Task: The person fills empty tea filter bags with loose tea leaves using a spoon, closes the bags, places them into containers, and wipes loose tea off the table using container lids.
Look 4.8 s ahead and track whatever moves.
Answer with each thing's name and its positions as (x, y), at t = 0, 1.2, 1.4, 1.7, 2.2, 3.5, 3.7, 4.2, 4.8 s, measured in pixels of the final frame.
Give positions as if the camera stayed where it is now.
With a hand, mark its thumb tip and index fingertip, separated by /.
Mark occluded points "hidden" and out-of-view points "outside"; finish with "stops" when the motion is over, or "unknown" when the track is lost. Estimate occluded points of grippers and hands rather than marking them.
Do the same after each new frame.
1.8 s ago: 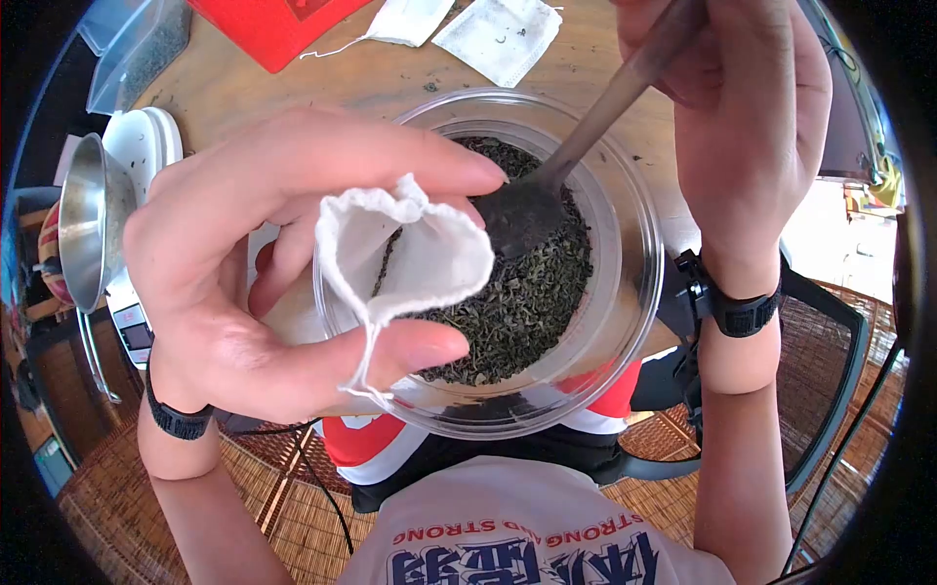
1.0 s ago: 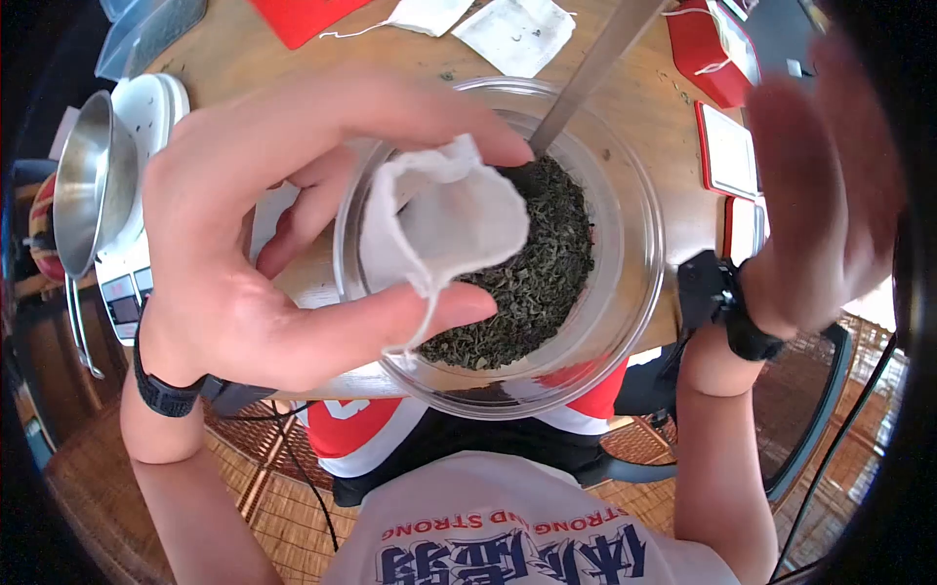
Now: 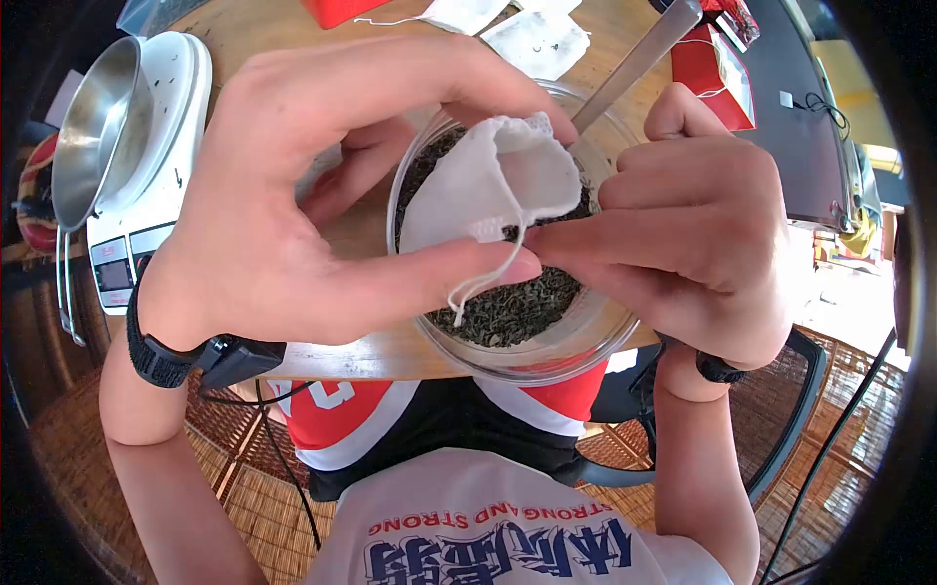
metal spoon: (608, 92) (608, 92) (608, 92) (608, 92) (608, 92) (608, 92) (608, 92) (622, 120) (638, 125)
left hand: (475, 272)/(494, 122) (486, 283)/(504, 133) (476, 279)/(496, 136) (483, 274)/(500, 134) (483, 275)/(507, 133) (491, 292)/(502, 126) (485, 289)/(495, 130) (482, 266)/(504, 135) (494, 255)/(521, 116)
right hand: (582, 281)/(559, 243) (613, 276)/(606, 233) (624, 257)/(626, 211) (639, 224)/(631, 190) (631, 199)/(624, 163) (627, 194)/(627, 145) (626, 197)/(618, 139) (622, 65)/(609, 67) (804, 35)/(711, 52)

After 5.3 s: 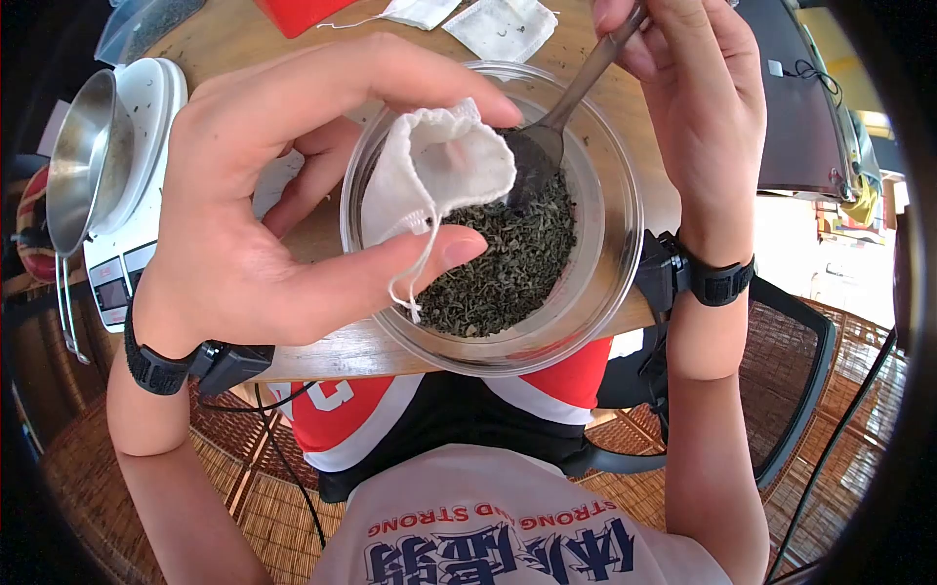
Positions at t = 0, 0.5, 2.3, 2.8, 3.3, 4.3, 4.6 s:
white drawstring tea filter bag: (433, 171) hidden hidden (432, 172) (431, 172) (428, 199) (463, 205)
right hand: outside/(601, 15) outside/(574, 21) outside/(601, 17) outside/(610, 18) outside/(592, 18) outside/(561, 26) outside/(576, 28)

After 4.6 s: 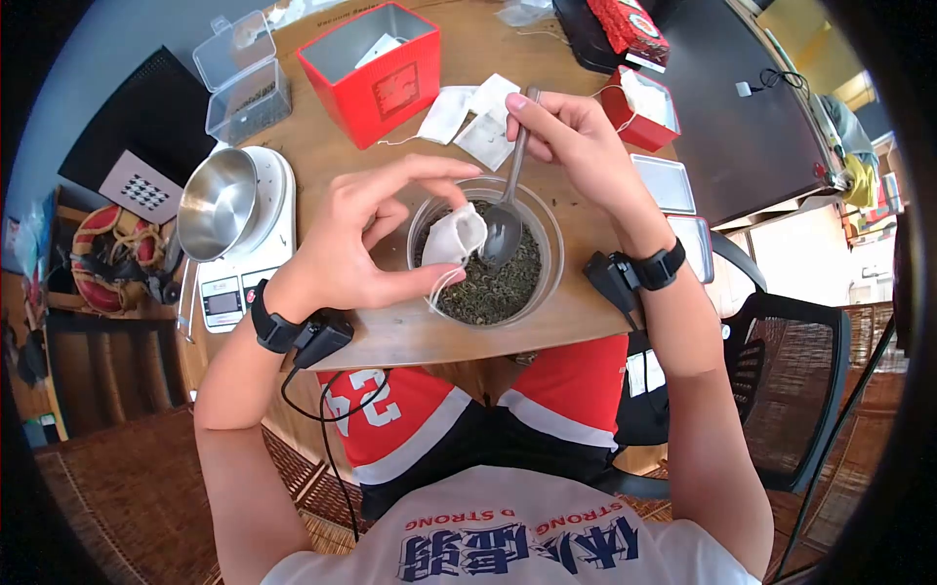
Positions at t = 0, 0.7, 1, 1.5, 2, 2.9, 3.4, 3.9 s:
metal spoon: (514, 175) (547, 176) (547, 181) (535, 186) (522, 190) (509, 194) stops
white drawstring tea filter bag: (454, 237) (454, 240) (461, 253) (469, 251) (464, 251) (456, 251) stops
left hand: (448, 274)/(467, 171) (444, 269)/(464, 173) (428, 249)/(429, 164) (547, 391)/(539, 380) (537, 357)/(541, 352) (506, 447)/(515, 440) (503, 443)/(506, 439) (504, 445)/(503, 445)
right hand: (512, 99)/(511, 139) (591, 104)/(575, 121) (582, 125)/(566, 131) (555, 128)/(546, 143) (537, 134)/(530, 153) (523, 139)/(517, 157) stops

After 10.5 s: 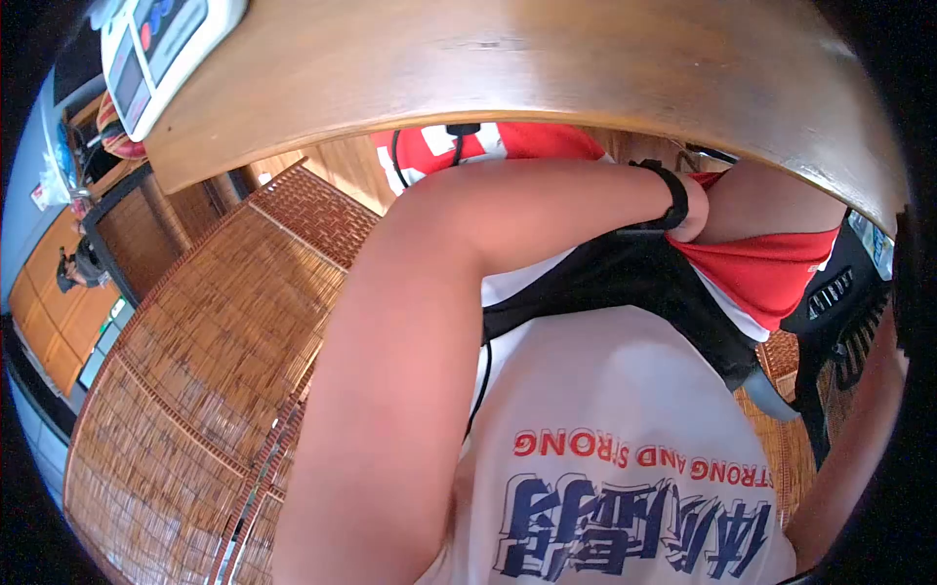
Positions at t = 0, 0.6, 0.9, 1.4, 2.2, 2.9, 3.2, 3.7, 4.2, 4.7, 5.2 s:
left hand: (666, 227)/(671, 228) (675, 228)/(672, 224) (699, 210)/(685, 204) (719, 167)/(718, 176) (611, 229)/(612, 230) (628, 247)/(627, 244) (628, 244)/(626, 242) (624, 239)/(620, 237) (627, 241)/(623, 240) (621, 238)/(617, 238) (620, 238)/(615, 239)

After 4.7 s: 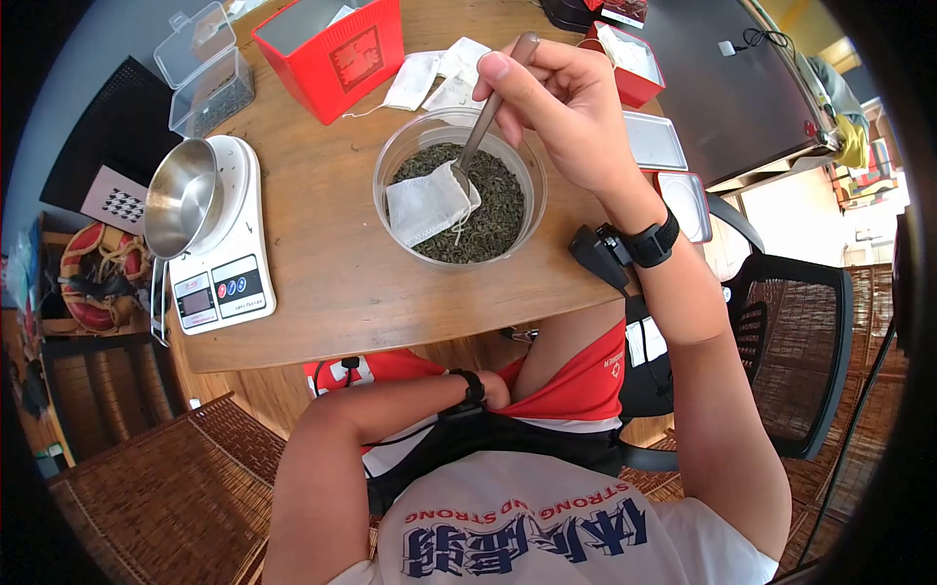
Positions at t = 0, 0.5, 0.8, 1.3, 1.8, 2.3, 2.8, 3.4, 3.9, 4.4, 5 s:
metal spoon: (479, 132) (480, 131) (503, 112) (493, 119) stops
white drawstring tea filter bag: (429, 203) (429, 204) (443, 180) (438, 185) stops
left hand: (496, 424)/(494, 427) (496, 426)/(494, 428) (496, 426)/(493, 430) (490, 412)/(489, 411) (488, 422)/(489, 419) (486, 423)/(490, 420) (488, 422)/(493, 418) (500, 420)/(502, 412) (502, 422)/(505, 416) (503, 408)/(503, 406) (501, 398)/(506, 394)
right hand: (482, 69)/(473, 92) (483, 67)/(476, 95) (520, 41)/(510, 71) (502, 54)/(496, 85) stops

